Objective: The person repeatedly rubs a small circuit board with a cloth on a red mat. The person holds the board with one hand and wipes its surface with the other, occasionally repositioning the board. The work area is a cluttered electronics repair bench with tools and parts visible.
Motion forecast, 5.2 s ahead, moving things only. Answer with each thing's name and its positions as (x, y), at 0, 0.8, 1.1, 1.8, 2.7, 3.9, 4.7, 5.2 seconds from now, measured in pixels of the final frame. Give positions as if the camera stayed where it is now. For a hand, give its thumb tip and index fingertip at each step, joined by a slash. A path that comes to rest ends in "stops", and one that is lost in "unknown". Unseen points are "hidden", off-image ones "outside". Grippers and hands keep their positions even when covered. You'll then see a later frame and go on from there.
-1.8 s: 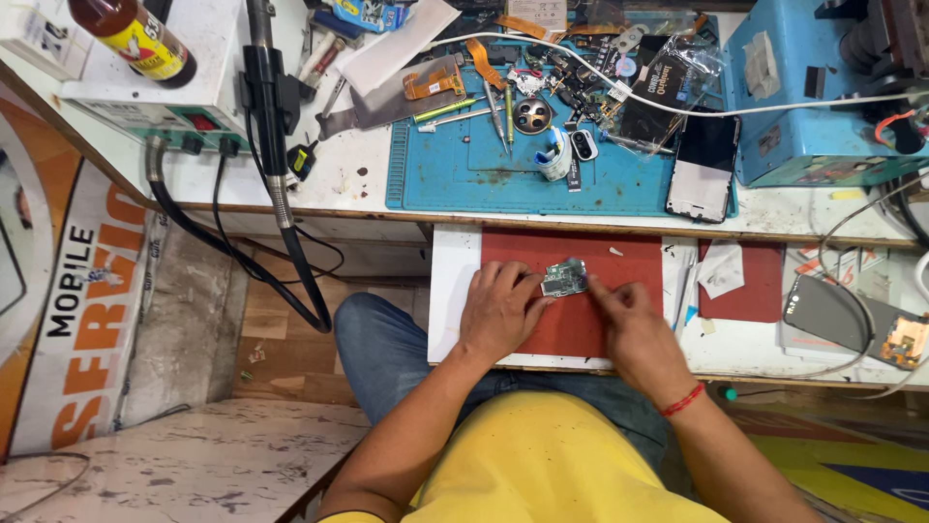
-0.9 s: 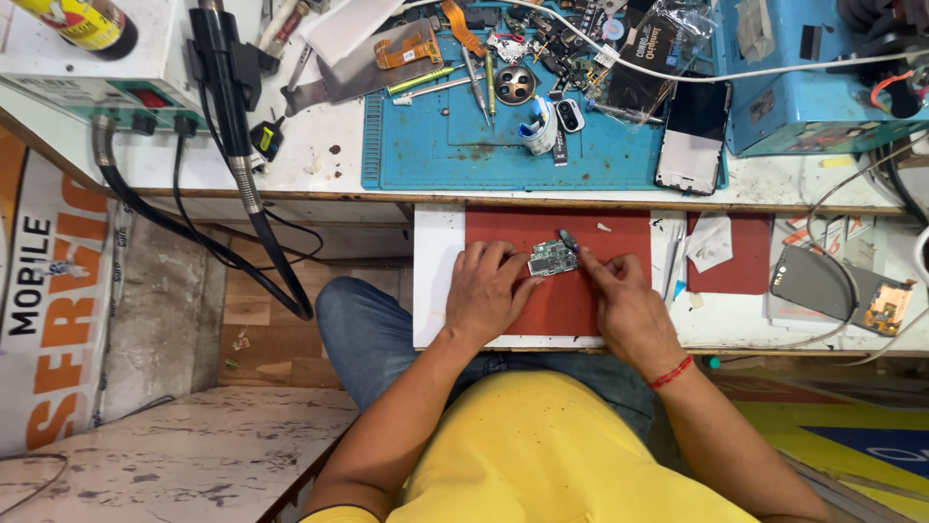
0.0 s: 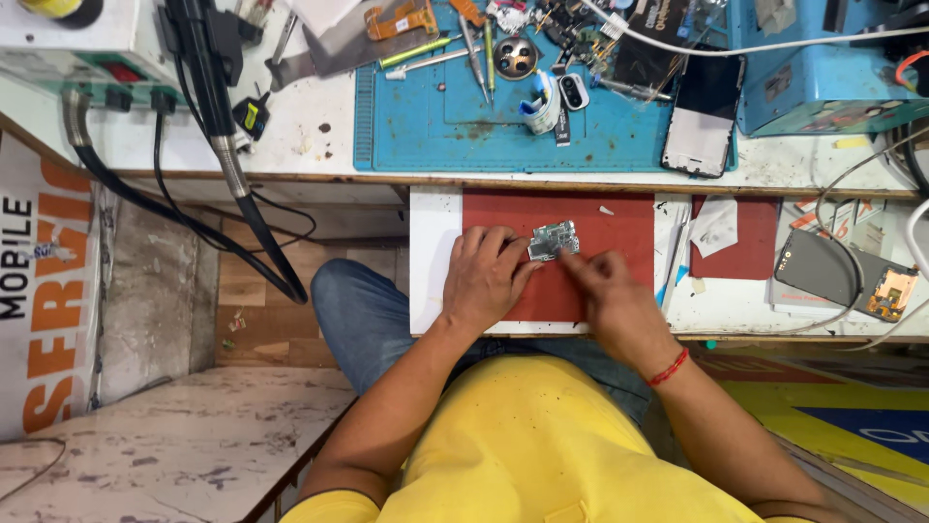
small grey-headed cleaning brush: (560, 250) (567, 231) (548, 254) (557, 245) (575, 237) (573, 228) (550, 249) (548, 253)
right hand: (597, 294)/(565, 250) (600, 280)/(577, 237) (585, 296)/(559, 259) (594, 287)/(560, 245) (612, 285)/(586, 243) (607, 280)/(584, 238) (584, 290)/(560, 255) (589, 294)/(561, 256)

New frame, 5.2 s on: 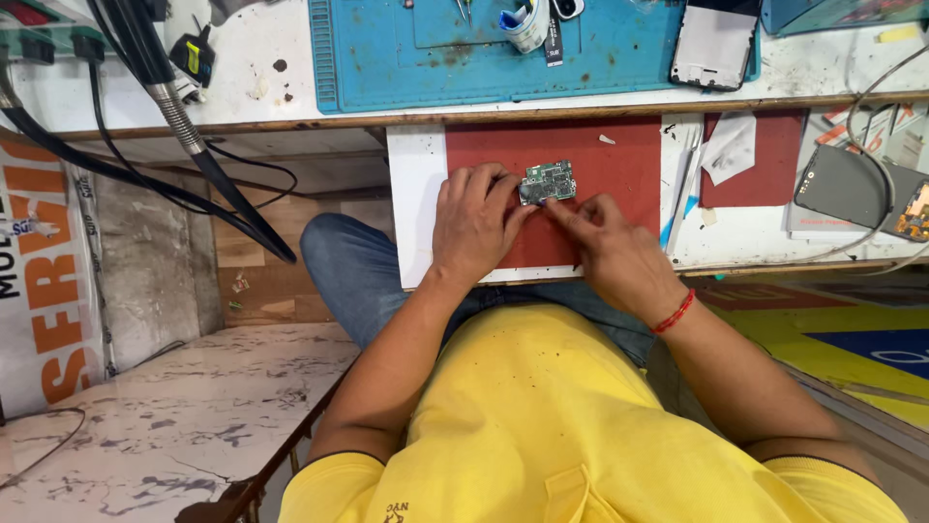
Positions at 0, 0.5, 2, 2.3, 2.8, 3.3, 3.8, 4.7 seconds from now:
small green circuit board: (547, 183) (547, 182) (549, 182) (550, 178) (549, 182) (546, 196) (554, 215) (516, 188)
small grey-headed cleaning brush: (540, 198) (543, 188) (544, 197) (573, 174) (547, 162) (570, 175) (570, 187) (571, 153)
left hand: (531, 211)/(515, 180) (530, 213)/(519, 176) (535, 211)/(523, 178) (533, 210)/(522, 179) (533, 211)/(519, 177) (529, 211)/(530, 174) (547, 218)/(534, 183) (516, 216)/(499, 181)
right hand: (587, 239)/(555, 199) (590, 233)/(552, 190) (599, 250)/(559, 203) (612, 231)/(581, 180) (587, 220)/(559, 174) (615, 229)/(587, 183) (610, 241)/(583, 195) (607, 218)/(584, 164)

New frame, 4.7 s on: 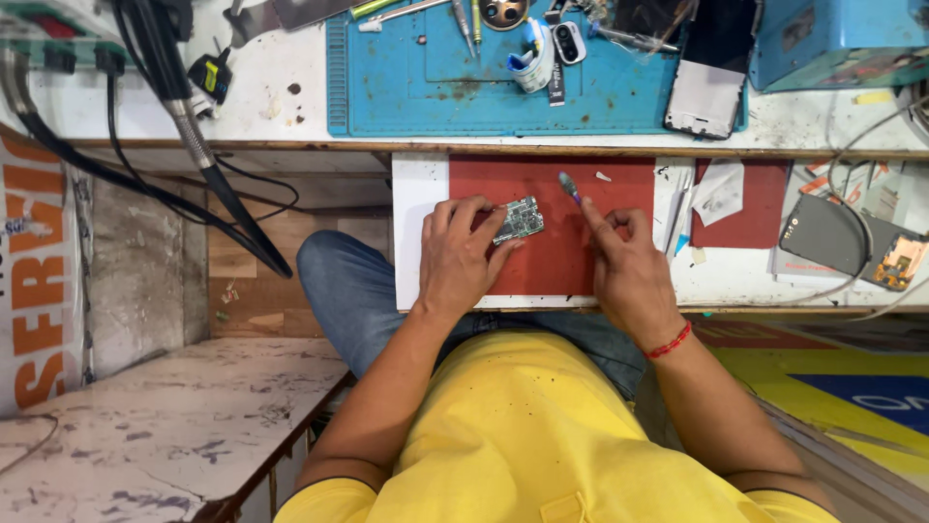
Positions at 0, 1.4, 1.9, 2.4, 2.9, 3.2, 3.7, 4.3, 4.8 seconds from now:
small green circuit board: (518, 219) (534, 216) stops
small grey-headed cleaning brush: (572, 189) (551, 213) (547, 222) (531, 229) (533, 226) (554, 207) (559, 193) (550, 214) (561, 196)
left hand: (517, 246)/(502, 212) (523, 243)/(510, 215) (524, 244)/(513, 210) (521, 244)/(516, 210) (523, 240)/(515, 206) (524, 245)/(515, 214) (523, 238)/(515, 210) (526, 237)/(516, 206) (505, 219)/(513, 202)
right hand: (604, 252)/(584, 200) (587, 258)/(556, 210) (590, 272)/(556, 225) (578, 272)/(544, 232) (579, 267)/(549, 227) (591, 256)/(564, 214) (596, 247)/(570, 202) (589, 261)/(554, 217) (598, 251)/(573, 206)

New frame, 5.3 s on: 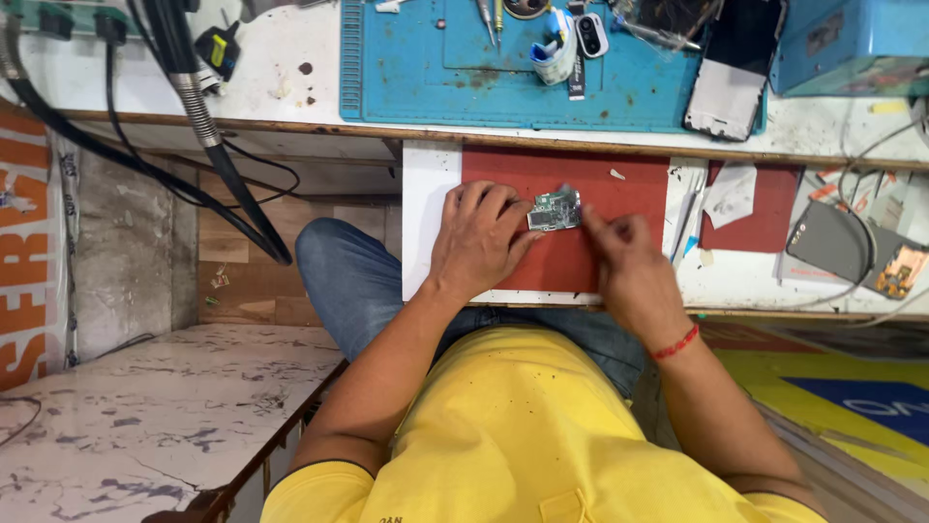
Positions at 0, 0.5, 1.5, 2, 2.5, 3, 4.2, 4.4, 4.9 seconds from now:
small grey-headed cleaning brush: (575, 200) (578, 192) (582, 188) (575, 201) (585, 197) (561, 217) (564, 204) (574, 184) (578, 186)

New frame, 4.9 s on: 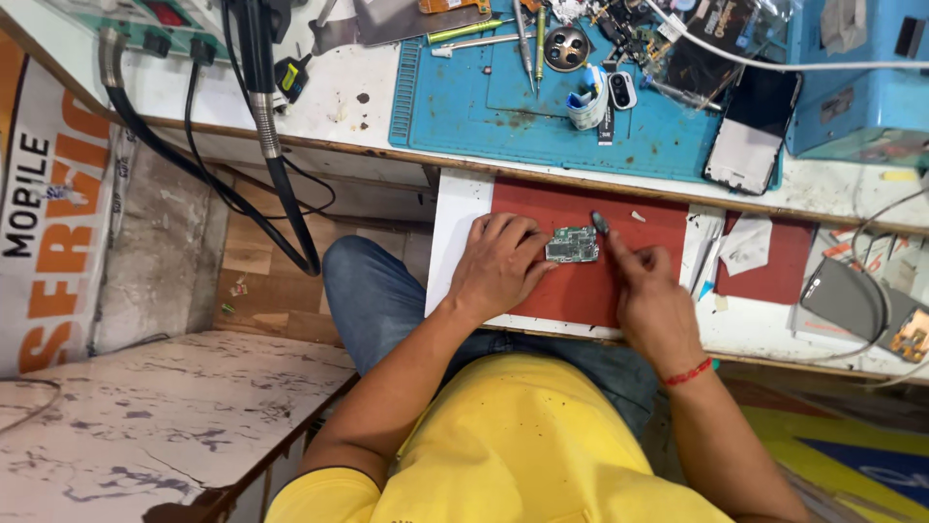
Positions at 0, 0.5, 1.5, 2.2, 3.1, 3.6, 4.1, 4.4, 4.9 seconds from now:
small grey-headed cleaning brush: (601, 225) (584, 233) (578, 250) (571, 246) (580, 246) (577, 250) (577, 249) (560, 255) (579, 250)
right hand: (626, 282)/(612, 240) (617, 289)/(596, 245) (614, 301)/(586, 253) (612, 293)/(582, 252) (615, 291)/(586, 247) (609, 299)/(581, 254) (614, 303)/(585, 254) (603, 303)/(572, 259) (614, 307)/(586, 253)

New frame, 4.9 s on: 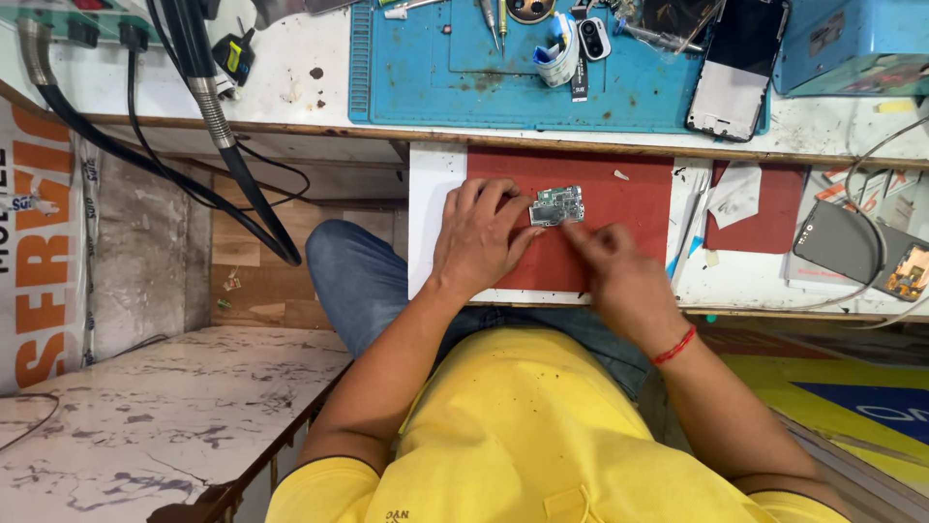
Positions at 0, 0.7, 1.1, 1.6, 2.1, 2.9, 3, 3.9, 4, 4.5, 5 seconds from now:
small grey-headed cleaning brush: (562, 218) (556, 218) (548, 222) (556, 218) (547, 226) (543, 228) (571, 195) (555, 220) (577, 196) stops
right hand: (602, 274)/(569, 221) (594, 266)/(565, 221) (588, 267)/(562, 224) (597, 266)/(567, 219) (582, 271)/(558, 232) (586, 270)/(558, 231) (602, 249)/(580, 208) (598, 267)/(567, 226) (615, 252)/(587, 207) (608, 248)/(587, 205) (601, 245)/(580, 203)

